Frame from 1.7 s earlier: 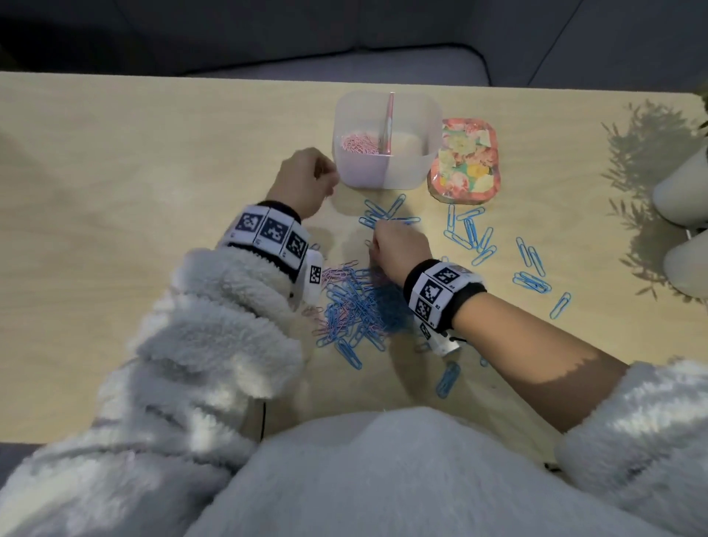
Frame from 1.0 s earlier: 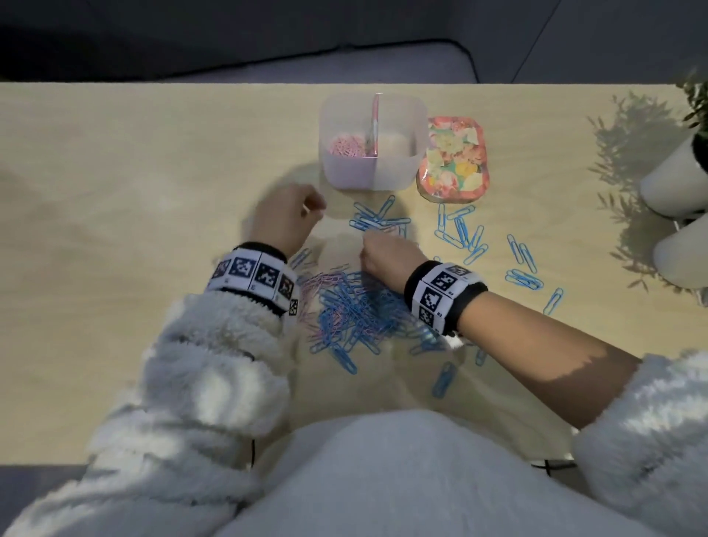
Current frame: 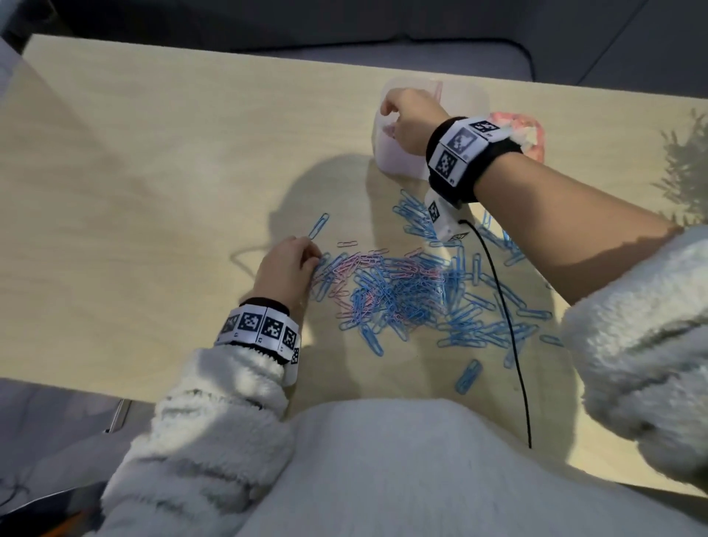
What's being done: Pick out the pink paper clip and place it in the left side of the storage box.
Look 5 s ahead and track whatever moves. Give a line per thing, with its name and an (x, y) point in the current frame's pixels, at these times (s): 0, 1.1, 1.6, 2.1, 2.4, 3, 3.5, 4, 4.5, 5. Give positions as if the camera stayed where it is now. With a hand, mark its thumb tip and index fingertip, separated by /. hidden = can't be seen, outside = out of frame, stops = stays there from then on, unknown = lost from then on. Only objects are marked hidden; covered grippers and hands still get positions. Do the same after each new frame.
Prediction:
blue paper clip: hidden (324, 287) (324, 287) (324, 287) (324, 287) (324, 287) (326, 280) (362, 225) (373, 225) (382, 224)
pink paper clip: (347, 244) (347, 244) (347, 244) (361, 250) hidden hidden hidden hidden hidden hidden
small bunch of pink paper clips: hidden (315, 272) (309, 269) (254, 256) (244, 248) hidden hidden hidden hidden hidden
left hand: (317, 255)/(318, 256) (313, 284)/(316, 266) (313, 276)/(309, 262) (265, 261)/(272, 258) (258, 227)/(259, 254) (297, 261)/(289, 262) (277, 261)/(270, 265) (332, 281)/(324, 281) (338, 282)/(325, 256) (336, 280)/(325, 248)
right hand: (401, 121)/(389, 112) (376, 241)/(379, 241) (341, 235)/(346, 245) (361, 257)/(364, 255) (342, 246)/(338, 253) (336, 259)/(321, 254) (334, 274)/(323, 264) (370, 225)/(367, 225) (355, 244)/(346, 241) (334, 286)/(342, 249)

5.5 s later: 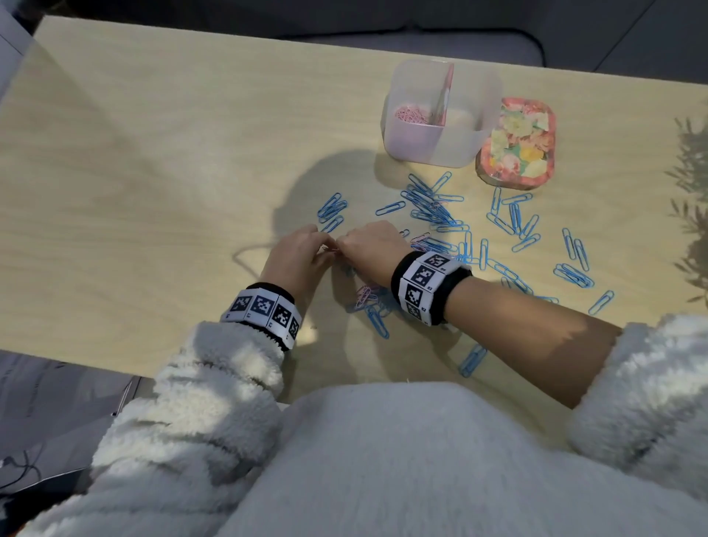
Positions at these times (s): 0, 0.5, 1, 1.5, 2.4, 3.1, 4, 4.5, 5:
small bunch of pink paper clips: (336, 250) (369, 195) (406, 112) hidden hidden hidden hidden hidden hidden
left hand: (334, 253)/(334, 248) (336, 251)/(331, 253) (374, 142)/(366, 146) (431, 93)/(420, 72) (380, 214)/(385, 211) (402, 194)/(403, 188) (351, 203)/(356, 211) (356, 231)/(349, 241) (368, 239)/(360, 239)
right hand: (352, 248)/(347, 246) (368, 197)/(379, 205) (405, 111)/(418, 110) (466, 71)/(450, 58) (472, 209)/(462, 207) (482, 200)/(468, 195) (410, 224)/(402, 228) (428, 214)/(418, 212) (392, 251)/(402, 253)

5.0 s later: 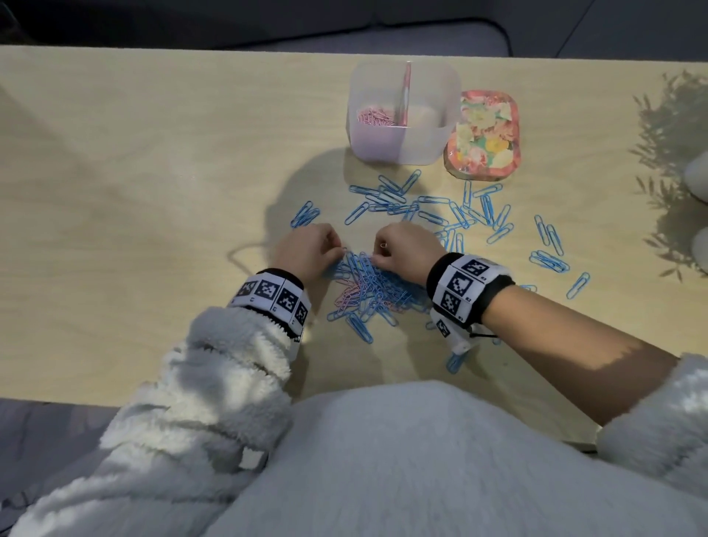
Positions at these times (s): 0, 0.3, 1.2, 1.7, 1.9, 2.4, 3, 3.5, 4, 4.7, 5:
left hand: (343, 244)/(336, 245) (340, 229)/(340, 230) (383, 258)/(371, 247) (394, 251)/(388, 243) (380, 240)/(378, 239) (393, 206)/(378, 228) (386, 237)/(381, 234) (368, 214)/(360, 220) (384, 95)/(378, 93) (404, 226)/(393, 224) (396, 230)/(390, 229)
right hand: (369, 254)/(379, 255) (417, 223)/(422, 230) (431, 227)/(428, 230) (419, 252)/(419, 247) (439, 238)/(440, 244) (447, 215)/(449, 232) (428, 217)/(434, 226) (379, 82)/(376, 85) (481, 116)/(465, 105) (451, 211)/(451, 213) (456, 218)/(456, 217)

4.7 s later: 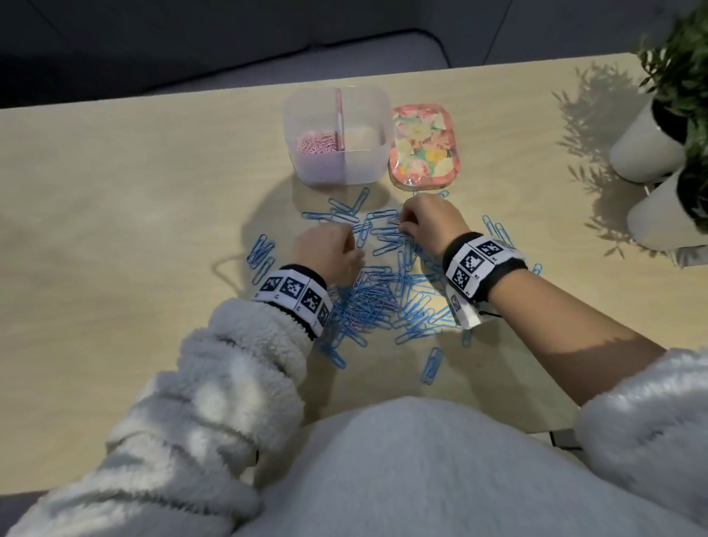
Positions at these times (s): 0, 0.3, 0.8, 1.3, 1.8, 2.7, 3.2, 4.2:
left hand: (360, 246)/(349, 245) (353, 250)/(348, 251) (357, 259)/(351, 277) (344, 257)/(344, 260) (288, 265)/(290, 288) (303, 312)/(301, 311) (290, 298)/(289, 305) (289, 301)/(303, 307)
right hand: (403, 225)/(404, 226) (408, 232)/(408, 231) (383, 279)/(389, 275) (431, 252)/(423, 252) (387, 265)/(394, 272) (337, 263)/(344, 273) (347, 253)/(343, 252) (356, 260)/(367, 261)

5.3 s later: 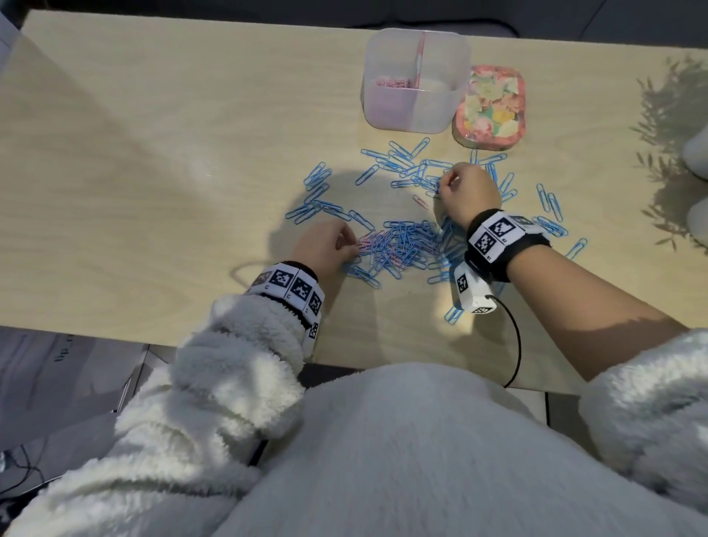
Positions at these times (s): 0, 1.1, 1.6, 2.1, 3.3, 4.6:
left hand: (356, 245)/(351, 242) (346, 243)/(337, 241) (351, 245)/(344, 248) (363, 136)/(358, 142) (352, 254)/(345, 248) (360, 227)/(370, 230)
right hand: (445, 184)/(441, 191) (366, 234)/(365, 231) (420, 142)/(420, 139) (412, 36)/(418, 33) (363, 244)/(369, 238) (440, 209)/(427, 206)

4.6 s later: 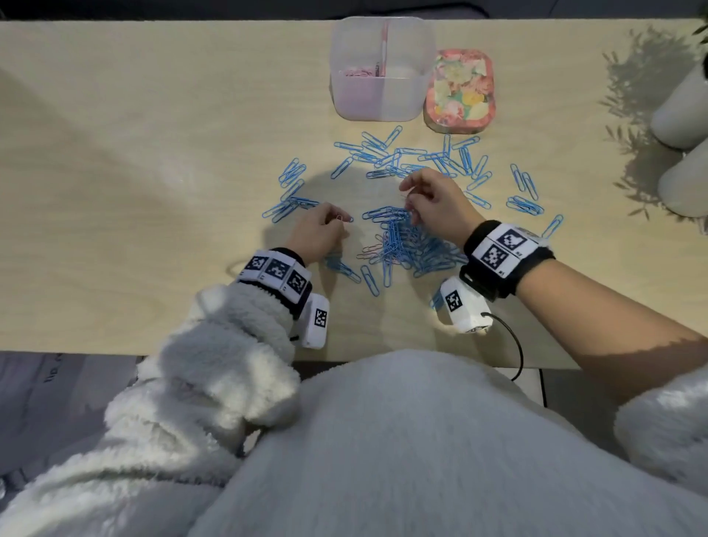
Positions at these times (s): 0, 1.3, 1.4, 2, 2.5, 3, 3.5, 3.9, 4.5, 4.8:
left hand: (338, 220)/(349, 223) (370, 246)/(366, 243) (369, 234)/(371, 232) (370, 95)/(369, 109) (354, 38)/(355, 59) (340, 157)/(351, 157) (378, 217)/(379, 209) (397, 229)/(399, 227) (391, 230)/(393, 232) (442, 228)/(422, 238)
right hand: (416, 196)/(402, 194) (407, 220)/(415, 234) (435, 211)/(435, 223) (416, 248)/(418, 249) (419, 112)/(409, 116) (373, 31)/(375, 22) (430, 237)/(425, 233) (447, 236)/(438, 236) (448, 227)/(442, 227) (490, 234)/(484, 237)

